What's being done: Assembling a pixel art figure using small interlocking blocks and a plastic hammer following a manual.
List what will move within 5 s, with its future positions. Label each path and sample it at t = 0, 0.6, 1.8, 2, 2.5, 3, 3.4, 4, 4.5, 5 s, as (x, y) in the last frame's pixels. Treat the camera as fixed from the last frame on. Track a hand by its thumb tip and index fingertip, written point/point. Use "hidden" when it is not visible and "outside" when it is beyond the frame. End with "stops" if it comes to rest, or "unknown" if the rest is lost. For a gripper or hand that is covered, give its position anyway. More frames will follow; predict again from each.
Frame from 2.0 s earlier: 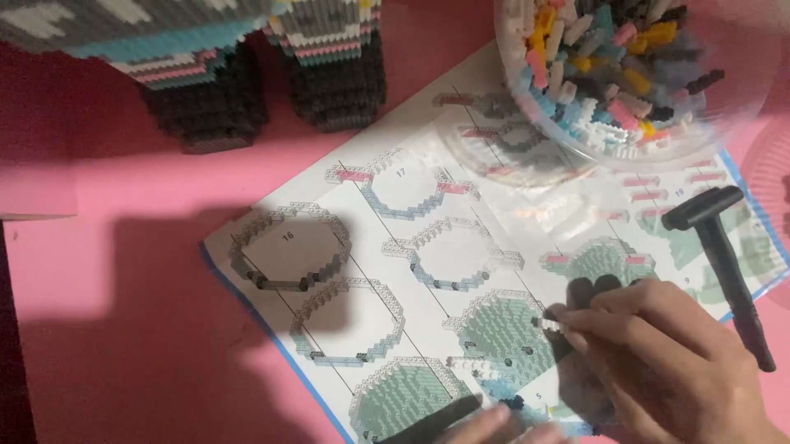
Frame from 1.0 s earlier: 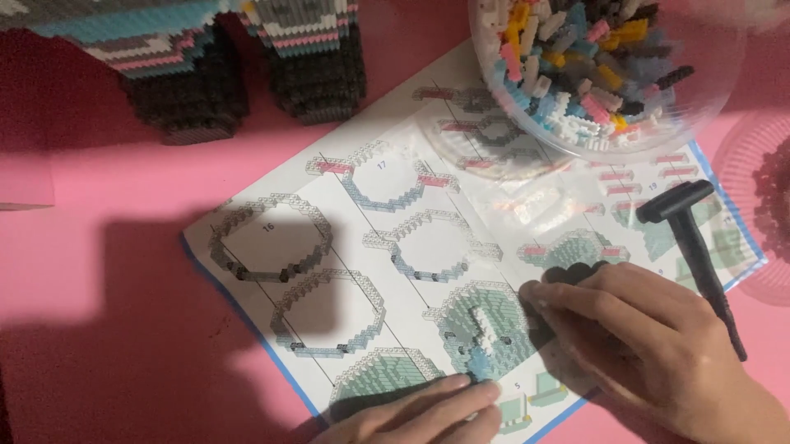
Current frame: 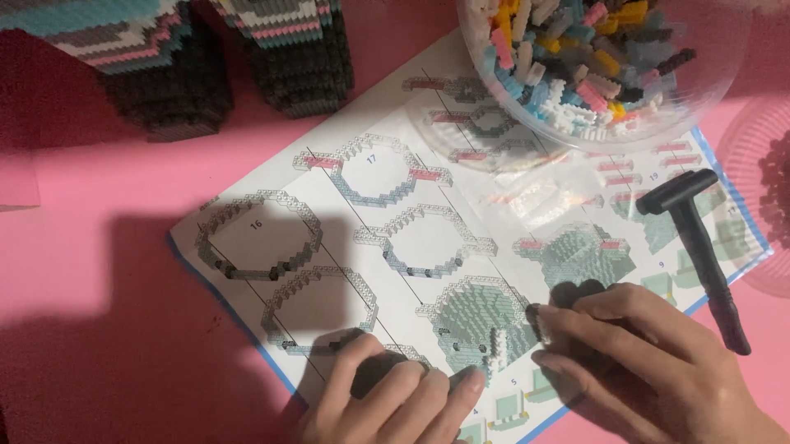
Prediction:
black plastic hammer: (701, 250) (701, 250) (701, 250) (701, 250) (701, 250) (701, 250) (701, 250) (702, 293) (600, 424) (601, 418)
curved strip of blue, black and white blocks: (495, 363) (494, 367) (490, 370) (489, 370) (494, 372) (499, 373) (503, 374) outside outside outside
small white block: (543, 328) (514, 351) (509, 356) (507, 356) (497, 356) (497, 357) (508, 362) stops
left hand: (467, 383)/(469, 375) (458, 423)/(471, 373) (456, 421)/(467, 372) (458, 419)/(467, 373) (459, 416)/(463, 379) (457, 422)/(420, 424) (467, 440)/(496, 384) (455, 440)/(494, 371) (461, 434)/(491, 360) (457, 432)/(487, 362)
right hand: (552, 371)/(549, 313) (517, 395)/(525, 338) (508, 384)/(517, 353) (511, 385)/(519, 346) (509, 386)/(506, 350) (517, 360)/(514, 352) (700, 328)/(760, 294) (765, 377)/(767, 381) outside outside

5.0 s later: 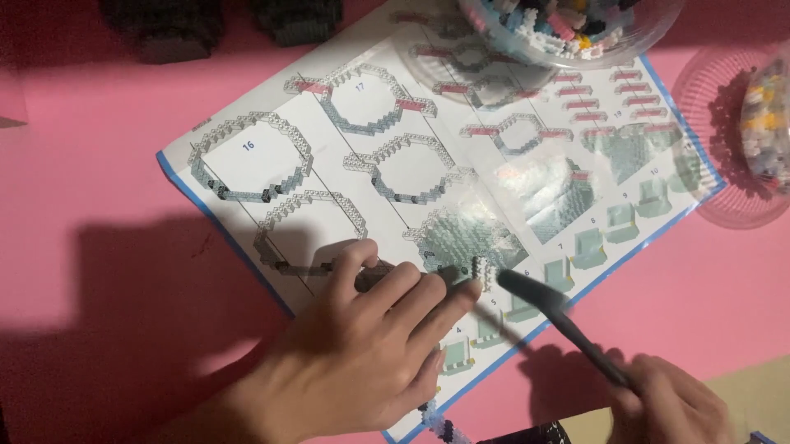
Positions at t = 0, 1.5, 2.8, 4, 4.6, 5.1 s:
black plastic hammer: (575, 335) (552, 318) (634, 197) stops
curved strip of blue, black and white blocks: (432, 417) (429, 420) (434, 357) (446, 310) (452, 308) (459, 303)
small white block: (488, 274) hidden (460, 279) (424, 282) (426, 272) (426, 269)
left hand: (447, 344)/(473, 280) (443, 345)/(470, 280) (460, 391)/(447, 291) (415, 286)/(392, 271) (415, 290)/(410, 255) (412, 282)/(413, 253)
right hand: (623, 361)/(619, 391) (620, 373)/(600, 369) (468, 390)/(487, 358) (434, 321)/(451, 298) (457, 317)/(460, 311) (444, 311)/(438, 298)

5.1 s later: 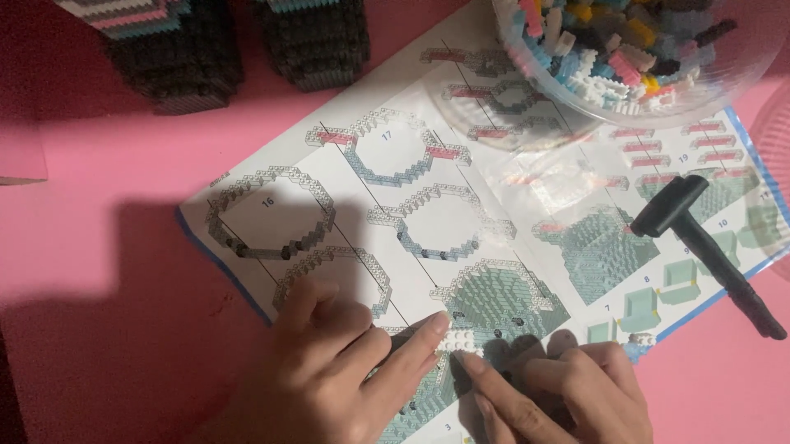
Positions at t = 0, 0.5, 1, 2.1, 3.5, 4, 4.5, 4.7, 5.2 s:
curved strip of blue, black and white blocks: (494, 363) (495, 360) (494, 362) (561, 339) (560, 332) (560, 331) (564, 322) stops
small white block: (460, 337) (461, 336) (465, 341) (472, 401) (464, 384) (465, 384) (465, 385) (465, 381) (468, 377)
left hand: (443, 342)/(445, 313) (441, 341)/(445, 314) (446, 349)/(442, 315) (452, 375)/(442, 322) (458, 366)/(447, 309) (457, 365)/(448, 306) (456, 365)/(444, 308) (460, 366)/(443, 306) (459, 372)/(431, 301)
right hand: (476, 369)/(470, 357) (476, 368)/(475, 347) (467, 367)/(492, 356) (514, 378)/(518, 384) (514, 379)/(485, 369) (508, 383)/(494, 374) (516, 364)/(480, 366) (514, 369)/(481, 367) (510, 379)/(487, 364)

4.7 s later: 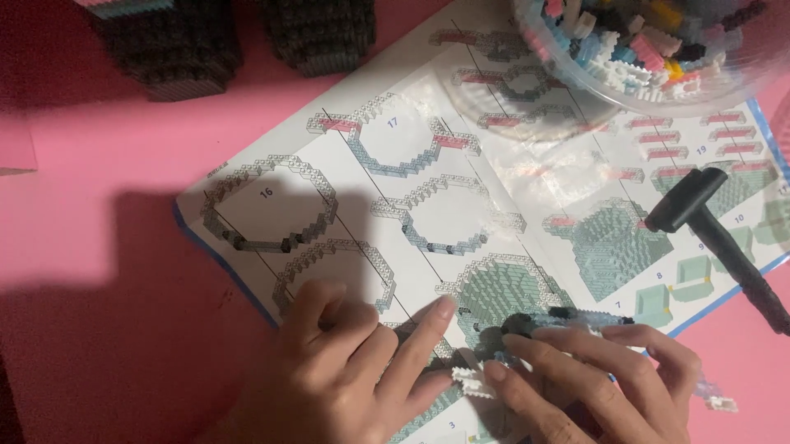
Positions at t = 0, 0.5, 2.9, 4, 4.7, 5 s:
black plastic hammer: (721, 245) (721, 245) (734, 260) (731, 253) stops
curved strip of blue, black and white blocks: (574, 318) (571, 320) (531, 407) stops
small white block: hidden hidden hidden hidden (559, 281) (508, 271)
left hand: (465, 362)/(448, 300) (464, 368)/(436, 294) (428, 355)/(464, 351) (472, 395)/(458, 373) (570, 356)/(553, 302) (517, 309)/(515, 274)
right hand: (521, 365)/(487, 363) (517, 376)/(494, 360) (679, 410)/(672, 436) outside (592, 275)/(571, 235) (543, 273)/(517, 245)

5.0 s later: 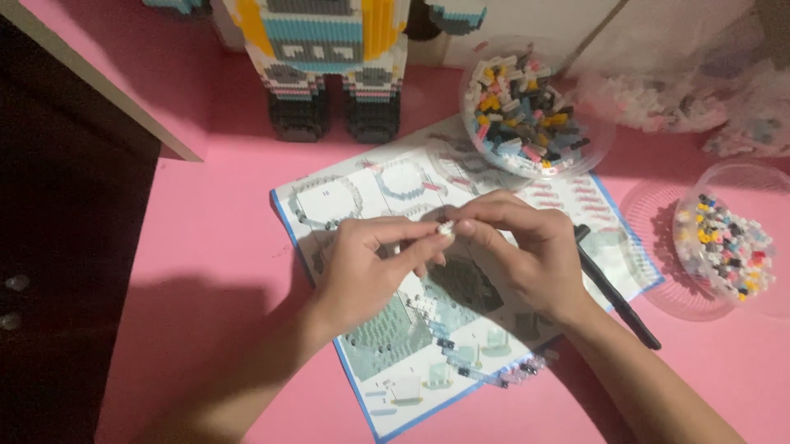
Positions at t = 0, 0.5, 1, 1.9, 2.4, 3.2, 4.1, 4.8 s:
small white block: (446, 228) (443, 221) (433, 216) (411, 201) (373, 181) hidden hidden hidden
left hand: (447, 241)/(451, 237) (436, 227)/(438, 229) (425, 218)/(429, 220) (408, 203)/(413, 207) (371, 189)/(362, 242) (420, 316)/(410, 291) (425, 284)/(413, 287) (427, 297)/(422, 295)
right hand: (461, 228)/(451, 217) (451, 228)/(450, 229) (435, 225)/(440, 234) (581, 122)/(577, 115) (495, 125)/(481, 109) (550, 154)/(564, 155) (473, 295)/(465, 267) (458, 298)/(449, 270)

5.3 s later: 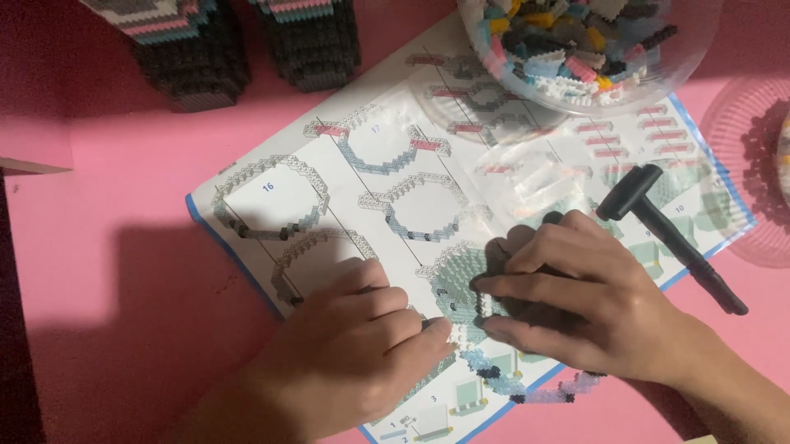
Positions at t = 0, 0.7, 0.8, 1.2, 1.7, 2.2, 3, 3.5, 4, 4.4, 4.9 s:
black plastic hammer: (669, 237) (669, 237) (669, 237) (669, 237) (669, 237) (669, 237) (704, 258) (576, 360) (562, 350) (612, 338) (624, 236)
small white block: (485, 305) (470, 321) (467, 321) (462, 320) (459, 319) (458, 323) (457, 331) (457, 331) (457, 331) hidden hidden
left hand: (453, 341)/(444, 326) (437, 322)/(413, 344) (440, 321)/(430, 331) (442, 322)/(432, 331) (428, 318)/(435, 324) (406, 330)/(397, 359) (428, 327)/(387, 362) (443, 333)/(386, 366) (443, 338)/(392, 363) (439, 330)/(405, 350) (436, 333)/(398, 361)
right hand: (488, 325)/(478, 284) (475, 340)/(470, 306) (473, 336)/(466, 305) (467, 332)/(462, 305) (467, 340)/(462, 308) (464, 325)/(475, 311) (760, 329)/(732, 329) (629, 374)/(618, 371) (596, 368)/(596, 351) (687, 362)/(653, 353) (693, 244)/(696, 229)

